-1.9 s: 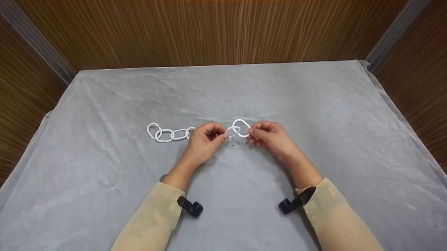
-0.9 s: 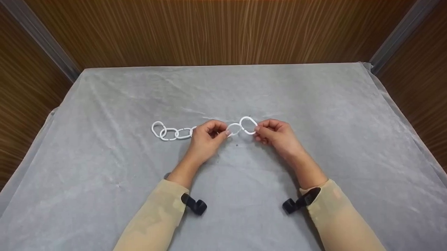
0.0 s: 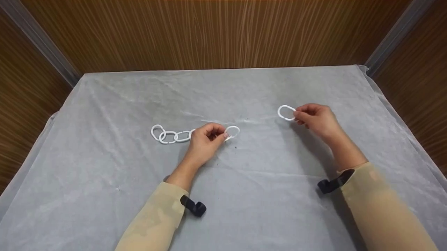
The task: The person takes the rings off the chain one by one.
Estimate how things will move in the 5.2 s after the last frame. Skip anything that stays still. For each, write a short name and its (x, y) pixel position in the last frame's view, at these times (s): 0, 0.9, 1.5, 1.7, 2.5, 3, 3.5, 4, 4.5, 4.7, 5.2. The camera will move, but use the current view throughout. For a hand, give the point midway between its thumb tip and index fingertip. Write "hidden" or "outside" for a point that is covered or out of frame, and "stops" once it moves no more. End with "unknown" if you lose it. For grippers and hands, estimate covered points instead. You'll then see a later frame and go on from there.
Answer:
white plastic oval ring: (287, 113) (299, 115) (297, 117) stops
right hand: (299, 111) (309, 114) (308, 114) (308, 114) (290, 106) (264, 115) (251, 124) (247, 128) (245, 132) stops

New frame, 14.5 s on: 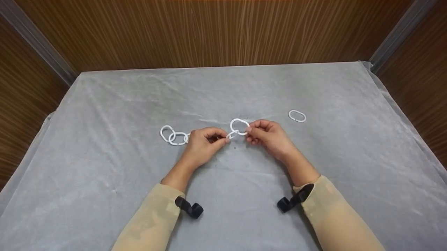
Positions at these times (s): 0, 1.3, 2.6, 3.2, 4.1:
white plastic oval ring: (240, 127) (240, 127) (243, 124) (244, 119) (301, 99)
right hand: (251, 129) (251, 129) (253, 126) (256, 121) (312, 100)

